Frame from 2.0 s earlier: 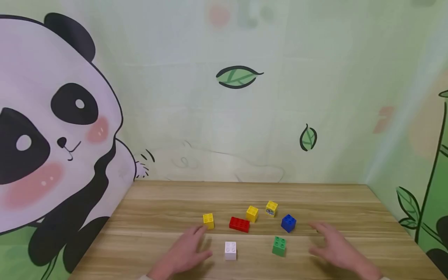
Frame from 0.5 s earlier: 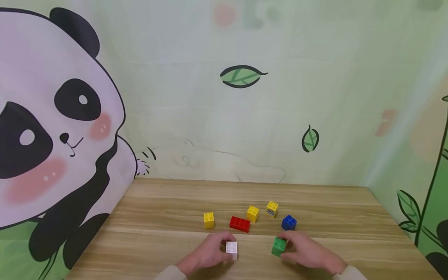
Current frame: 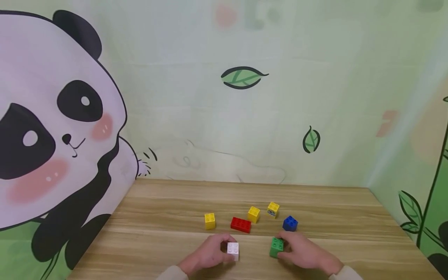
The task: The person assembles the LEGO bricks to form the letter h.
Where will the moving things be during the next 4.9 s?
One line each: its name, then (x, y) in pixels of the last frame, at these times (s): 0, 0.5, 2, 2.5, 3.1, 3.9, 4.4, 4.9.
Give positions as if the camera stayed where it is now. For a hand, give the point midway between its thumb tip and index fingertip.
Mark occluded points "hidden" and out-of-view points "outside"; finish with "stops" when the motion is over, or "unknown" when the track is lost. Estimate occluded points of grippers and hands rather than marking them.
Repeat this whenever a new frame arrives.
green square brick: (277, 247) (263, 242) (237, 241) (235, 243) stops
right hand: (267, 239) (255, 235) (232, 233) (230, 232) (230, 232) (230, 234) stops

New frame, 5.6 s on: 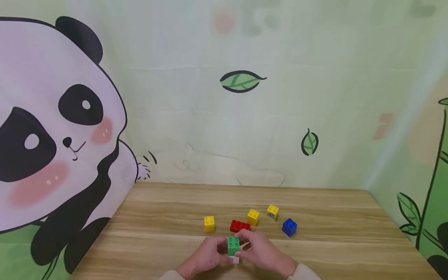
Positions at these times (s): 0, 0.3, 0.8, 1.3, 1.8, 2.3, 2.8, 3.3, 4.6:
white square brick: (234, 260) (229, 259) (205, 255) (186, 248) (181, 247) stops
green square brick: (233, 246) (228, 245) (203, 242) (184, 235) (179, 233) stops
plain yellow square brick: (209, 224) (209, 224) (209, 224) (209, 224) (209, 224) (209, 224) (209, 224) (210, 222) (218, 230)
left hand: (232, 245) (227, 245) (205, 241) (188, 233) (183, 233) (190, 218) (206, 212) (214, 214) (219, 224)
right hand: (230, 239) (235, 235) (259, 226) (275, 220) (282, 218) (284, 219) (284, 218) (281, 219) (281, 222)

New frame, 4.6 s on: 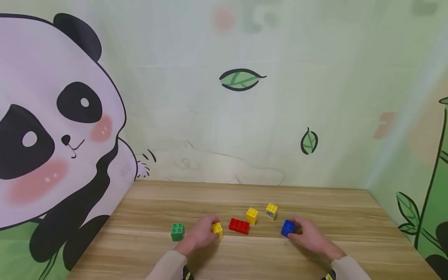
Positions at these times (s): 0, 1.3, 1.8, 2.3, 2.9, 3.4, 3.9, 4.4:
plain yellow square brick: (217, 229) (235, 234) (254, 224) (268, 222) (273, 219) (277, 220) stops
blue square brick: (288, 229) (287, 230) (284, 231) (280, 230) (278, 230) stops
left hand: (218, 222) (236, 225) (255, 216) (265, 212) (268, 212) stops
right hand: (279, 221) (279, 224) (276, 224) (274, 222) stops

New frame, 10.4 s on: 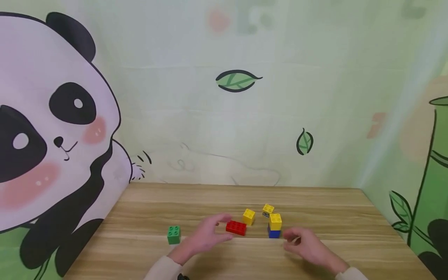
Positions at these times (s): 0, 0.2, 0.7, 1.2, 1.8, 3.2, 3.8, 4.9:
white square brick: (176, 248) (176, 248) (176, 248) (176, 248) (176, 248) (189, 254) (205, 257) (221, 256)
green square brick: (174, 235) (174, 235) (174, 235) (174, 235) (174, 235) (188, 239) (205, 243) (221, 241)
left hand: (231, 219) (223, 220) (202, 220) (188, 223) (180, 225) (192, 234) (207, 237) (222, 235)
right hand: (274, 233) (271, 235) (259, 235) (246, 232) (239, 225) (235, 225) (236, 225) (241, 220)

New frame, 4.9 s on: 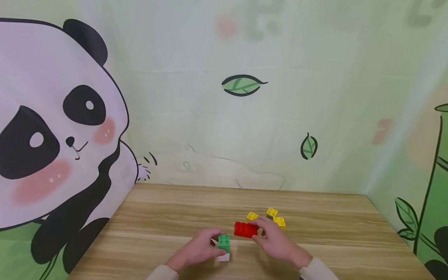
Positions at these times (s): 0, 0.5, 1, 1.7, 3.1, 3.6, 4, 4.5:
white square brick: (224, 257) (231, 255) stops
green square brick: (224, 243) (231, 240) (232, 243) stops
long red brick: (246, 229) (246, 230) (244, 232) (240, 234) stops
left hand: (225, 237) (232, 235) (234, 233) (231, 237) stops
right hand: (245, 222) (245, 223) (243, 224) (238, 226) (232, 227) stops

